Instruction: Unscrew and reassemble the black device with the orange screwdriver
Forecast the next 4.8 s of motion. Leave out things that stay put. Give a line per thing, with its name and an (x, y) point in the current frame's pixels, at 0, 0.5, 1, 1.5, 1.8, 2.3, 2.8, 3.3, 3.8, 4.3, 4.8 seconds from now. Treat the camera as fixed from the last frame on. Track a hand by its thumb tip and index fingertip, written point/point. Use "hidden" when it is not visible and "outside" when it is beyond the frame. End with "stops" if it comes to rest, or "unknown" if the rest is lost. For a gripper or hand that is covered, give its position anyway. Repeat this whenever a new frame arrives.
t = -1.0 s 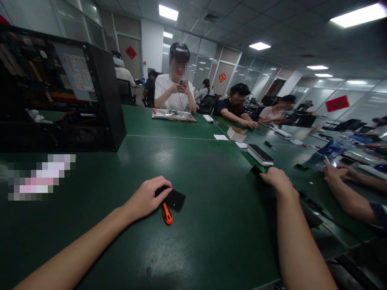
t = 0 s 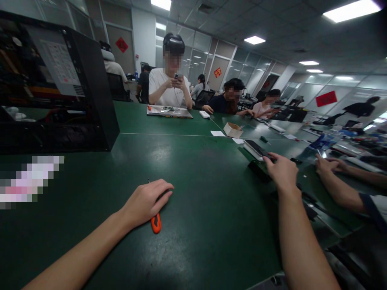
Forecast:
orange and black screwdriver: (155, 217) (155, 217) (155, 217) (155, 217) (155, 217) (155, 217) (158, 216) (174, 203) (167, 177) (188, 172) (190, 182)
flat black device cover: (268, 158) (261, 165) (258, 165) (256, 164) (256, 162) (255, 161) (264, 169) stops
black device with green circuit board: (306, 211) (306, 211) (306, 211) (306, 211) (306, 211) (306, 211) (306, 211) (302, 208) (184, 193) (175, 196) (172, 201)
flat black device cover: (307, 209) (307, 209) (307, 209) (307, 209) (307, 209) (307, 209) (307, 209) (304, 205) (185, 189) (176, 192) (173, 198)
left hand: (171, 194)/(175, 191) (169, 194)/(173, 194) (169, 195)/(172, 197) (169, 196)/(172, 198) (170, 197)/(172, 199) (170, 197)/(173, 199) (157, 199)/(171, 199) (165, 196)/(174, 196) (160, 181)/(166, 180) (165, 183)/(167, 171) (166, 186)/(168, 177)
right hand: (261, 157)/(266, 154) (262, 168)/(262, 164) (262, 168)/(261, 164) (252, 161)/(251, 158) (249, 162)/(252, 158) (248, 161)/(251, 158) (274, 163)/(275, 153) (288, 202)/(296, 200) (185, 198)/(187, 188) (197, 166)/(192, 170) (203, 175)/(195, 180)

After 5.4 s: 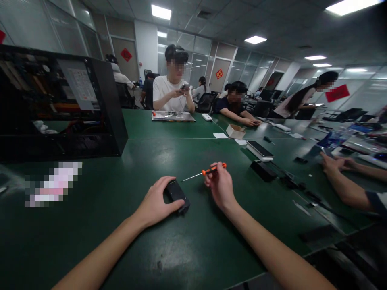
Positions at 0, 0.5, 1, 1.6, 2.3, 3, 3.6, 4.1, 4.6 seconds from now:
orange and black screwdriver: (206, 172) (193, 176) (194, 173) (188, 179) (192, 185) (179, 179) stops
left hand: (180, 199)/(176, 180) (183, 208)/(179, 180) (186, 205)/(178, 179) stops
right hand: (218, 163)/(212, 169) (186, 172)/(194, 173) (190, 173)/(194, 171) (187, 177)/(190, 177) (189, 180)/(185, 176) (180, 173)/(182, 170) (182, 176)/(177, 177) (181, 176)/(173, 178) (178, 179)/(171, 177)

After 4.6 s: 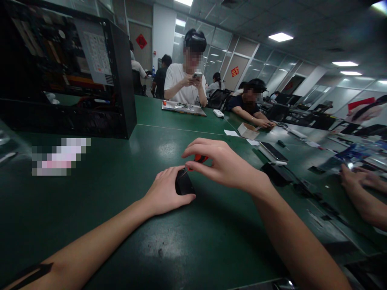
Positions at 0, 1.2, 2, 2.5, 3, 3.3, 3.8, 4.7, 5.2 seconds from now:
orange and black screwdriver: (193, 163) (209, 176) (211, 191) (212, 191) (212, 203) (199, 199) (196, 187) (197, 183) (200, 183)
black device with green circuit board: (184, 184) (181, 190) (177, 198) (178, 198) (180, 195) (181, 191) (182, 189) (179, 186) (179, 186)
flat black device cover: (185, 181) (182, 188) (178, 195) (178, 195) (181, 192) (182, 189) (183, 185) (180, 181) (180, 181)
left hand: (193, 195)/(186, 168) (187, 212)/(188, 180) (188, 220)/(183, 191) (189, 219)/(184, 191) (191, 214)/(182, 189) (195, 205)/(181, 185) (193, 199)/(182, 180) (183, 189)/(176, 177) (182, 186)/(177, 176)
right hand: (191, 164)/(183, 161) (214, 180)/(210, 185) (216, 196)/(215, 201) (218, 195)/(211, 203) (221, 209)/(208, 204) (209, 208)/(200, 198) (196, 188)/(191, 182) (198, 186)/(193, 181) (202, 183)/(195, 178)

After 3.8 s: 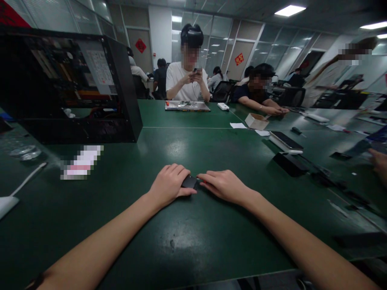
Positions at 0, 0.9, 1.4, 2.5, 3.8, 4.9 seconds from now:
orange and black screwdriver: (202, 182) (202, 178) (206, 178) hidden (206, 172) (209, 174)
black device with green circuit board: (189, 184) (185, 183) (186, 182) (190, 185) (188, 185) (238, 173)
flat black device cover: (189, 181) (186, 178) (186, 177) (190, 181) (176, 168) (177, 169)
left hand: (199, 194)/(188, 176) (189, 185)/(182, 174) (188, 182)/(183, 172) (194, 188)/(188, 176) (174, 159)/(171, 166) (174, 163)/(174, 165)
right hand: (201, 183)/(198, 178) (204, 181)/(199, 176) (208, 178)/(201, 174) (207, 182)/(195, 176) (208, 174)/(202, 170) (240, 182)/(241, 166)

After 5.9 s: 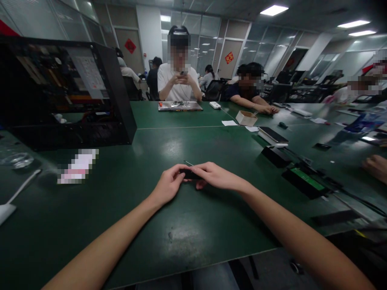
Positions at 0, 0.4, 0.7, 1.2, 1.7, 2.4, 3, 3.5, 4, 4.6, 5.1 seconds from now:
flat black device cover: (190, 173) (239, 167) (300, 171) (308, 171) (304, 172) (303, 173) (303, 173) (297, 173) (300, 171) (301, 173) (301, 174)
right hand: (192, 168)/(189, 178) (248, 174)/(241, 166) (306, 178)/(304, 173) (305, 179)/(300, 172) (302, 177)/(300, 170) (300, 174)/(296, 172) (295, 168)/(295, 166) (289, 164)/(287, 168) (305, 163)/(301, 166) (296, 173)/(290, 169) (306, 175)/(291, 168)

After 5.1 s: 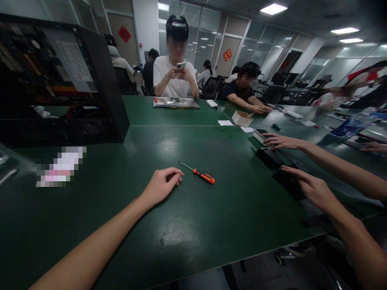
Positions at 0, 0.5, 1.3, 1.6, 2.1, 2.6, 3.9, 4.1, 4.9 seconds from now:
orange and black screwdriver: (198, 172) (198, 172) (198, 172) (198, 172) (198, 172) (198, 172) (196, 164) (203, 166) (195, 162)
black device with green circuit board: (270, 159) (267, 156) (179, 184) (181, 184) (181, 183) (180, 183) (173, 176) stops
flat black device cover: (271, 155) (269, 152) (179, 181) (181, 180) (181, 179) (179, 180) (173, 171) stops
left hand: (181, 175)/(184, 177) (167, 152)/(170, 155) (179, 187)/(182, 176) (180, 186)/(182, 176) (180, 186)/(182, 176) (178, 186)/(182, 176) (179, 179)/(173, 158) stops
right hand: (295, 177)/(282, 170) (267, 159)/(273, 158) (187, 190)/(182, 178) (191, 183)/(188, 176) (189, 184)/(184, 177) (191, 185)/(185, 173) (203, 162)/(204, 155) (211, 162)/(212, 151) (199, 161)/(196, 156)

